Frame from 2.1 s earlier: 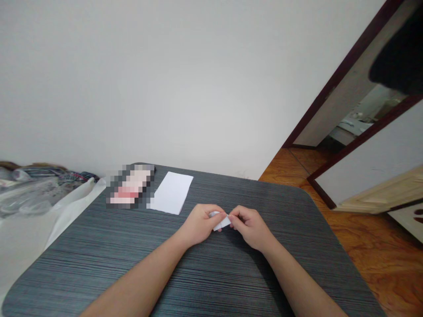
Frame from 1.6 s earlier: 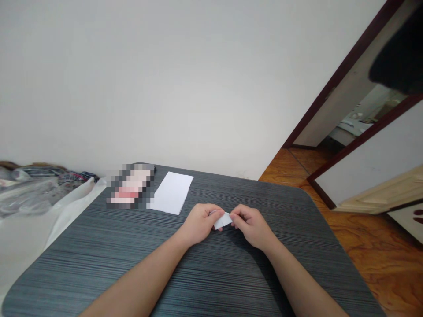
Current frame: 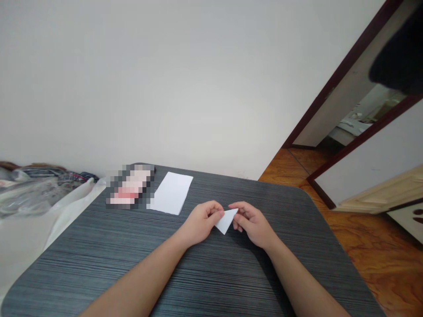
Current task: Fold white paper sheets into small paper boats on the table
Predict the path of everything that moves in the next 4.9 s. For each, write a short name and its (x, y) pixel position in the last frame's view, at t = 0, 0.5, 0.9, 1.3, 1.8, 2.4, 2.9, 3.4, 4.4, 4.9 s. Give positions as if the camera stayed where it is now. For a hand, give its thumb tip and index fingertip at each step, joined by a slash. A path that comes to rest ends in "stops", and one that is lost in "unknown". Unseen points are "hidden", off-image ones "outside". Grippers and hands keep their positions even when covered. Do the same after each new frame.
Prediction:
left hand: (224, 211)/(225, 216) (229, 222)/(231, 223) (226, 221)/(225, 219) (228, 217)/(227, 215) (226, 214)/(226, 220) (222, 212)/(225, 215) (223, 212)/(225, 216) (224, 212)/(226, 216) (225, 214)/(228, 217) (225, 217)/(228, 219)
right hand: (234, 215)/(230, 210) (233, 214)/(228, 213) (232, 215)/(235, 216) (234, 214)/(234, 220) (235, 216)/(233, 224) (233, 227)/(230, 211) (234, 225)/(230, 219) (231, 228)/(232, 219) (235, 225)/(231, 219) (234, 223)/(228, 219)

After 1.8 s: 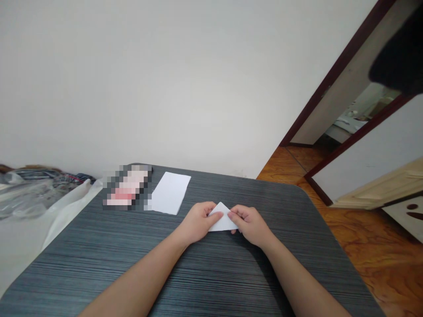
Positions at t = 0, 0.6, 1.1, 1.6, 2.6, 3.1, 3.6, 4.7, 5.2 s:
right hand: (230, 214)/(229, 222) (228, 225)/(225, 209) (229, 223)/(226, 217) (226, 227)/(227, 217) (230, 223)/(227, 217) (230, 222)/(224, 218) (230, 216)/(227, 219) (233, 210)/(234, 220) (230, 213)/(232, 224)

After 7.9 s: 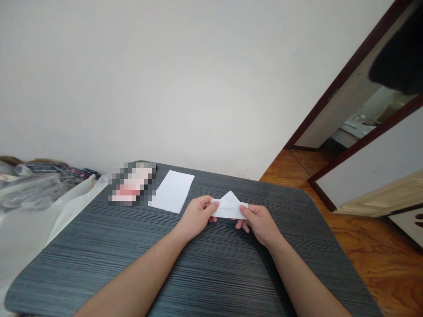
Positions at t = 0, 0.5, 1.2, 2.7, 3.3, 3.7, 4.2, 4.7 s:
folded white paper boat: (229, 207) (231, 218) (231, 227) (224, 213) (224, 213) (224, 213) (225, 209) (226, 209)
left hand: (219, 203)/(220, 210) (222, 210)/(223, 198) (224, 210)/(225, 217) (221, 207)/(221, 211) (222, 208)/(222, 212) (224, 211)/(222, 217) (226, 215)/(228, 214) (222, 211)/(226, 218)
right hand: (241, 207)/(238, 219) (240, 212)/(235, 202) (232, 218)/(227, 213) (245, 210)/(236, 209) (236, 226)/(227, 216) (238, 217)/(232, 220) (239, 211)/(239, 216) (239, 210)/(238, 213)

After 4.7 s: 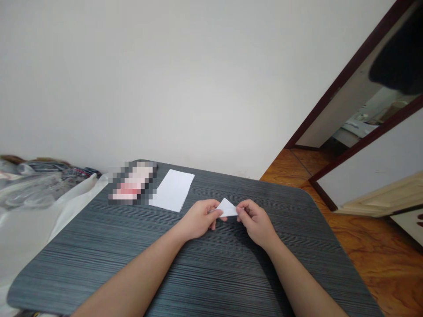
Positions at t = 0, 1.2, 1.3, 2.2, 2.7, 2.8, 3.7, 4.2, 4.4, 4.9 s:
left hand: (222, 210)/(226, 217) (221, 207)/(223, 214) (222, 208)/(223, 214) (223, 208)/(224, 215) (224, 211)/(226, 217) (225, 213)/(226, 217) (224, 212)/(225, 211) (222, 207)/(223, 207) (222, 206)/(223, 208) (223, 209)/(224, 211)
right hand: (239, 210)/(238, 212) (238, 209)/(236, 222) (238, 209)/(236, 221) (234, 213)/(234, 222) (233, 213)/(233, 222) (233, 212)/(234, 222) (234, 212)/(235, 222) (237, 209)/(237, 220) stops

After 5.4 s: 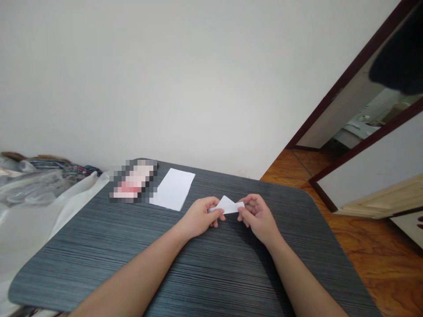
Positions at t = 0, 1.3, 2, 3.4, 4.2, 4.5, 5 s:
folded white paper boat: (227, 206) (224, 210) (224, 209) (223, 211) (222, 215) (221, 215) (218, 217)
left hand: (224, 211)/(225, 211) (226, 214)/(226, 220) (225, 211)/(225, 218) (225, 212)/(227, 212) (227, 213)/(228, 215) (226, 211)/(227, 217) (225, 210)/(228, 219)
right hand: (241, 208)/(244, 202) (237, 210)/(237, 210) (236, 212)/(232, 217) (236, 212)/(235, 218) (232, 215)/(232, 224) (232, 214)/(232, 224) (234, 213)/(229, 212)

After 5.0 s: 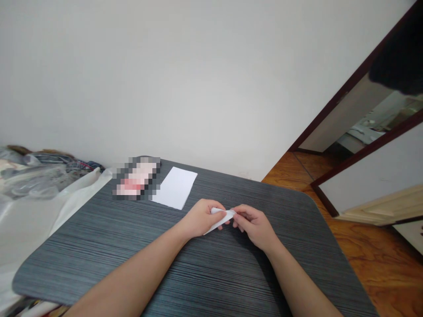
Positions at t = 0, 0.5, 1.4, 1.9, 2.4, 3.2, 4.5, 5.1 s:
folded white paper boat: (220, 218) (219, 219) (218, 222) (218, 222) (219, 220) (234, 205) (231, 206) (225, 213)
left hand: (227, 212)/(229, 220) (227, 214)/(230, 220) (227, 216)/(228, 221) (226, 216)/(228, 221) (222, 201)/(227, 207) (223, 209)/(224, 215) (219, 206)/(222, 213) (229, 218)/(229, 221)
right hand: (235, 215)/(230, 213) (239, 218)/(230, 220) (234, 217)/(233, 227) (234, 218)/(233, 227) (237, 214)/(236, 223) (242, 207)/(237, 211) (239, 210)/(240, 206) (236, 215)/(235, 219)

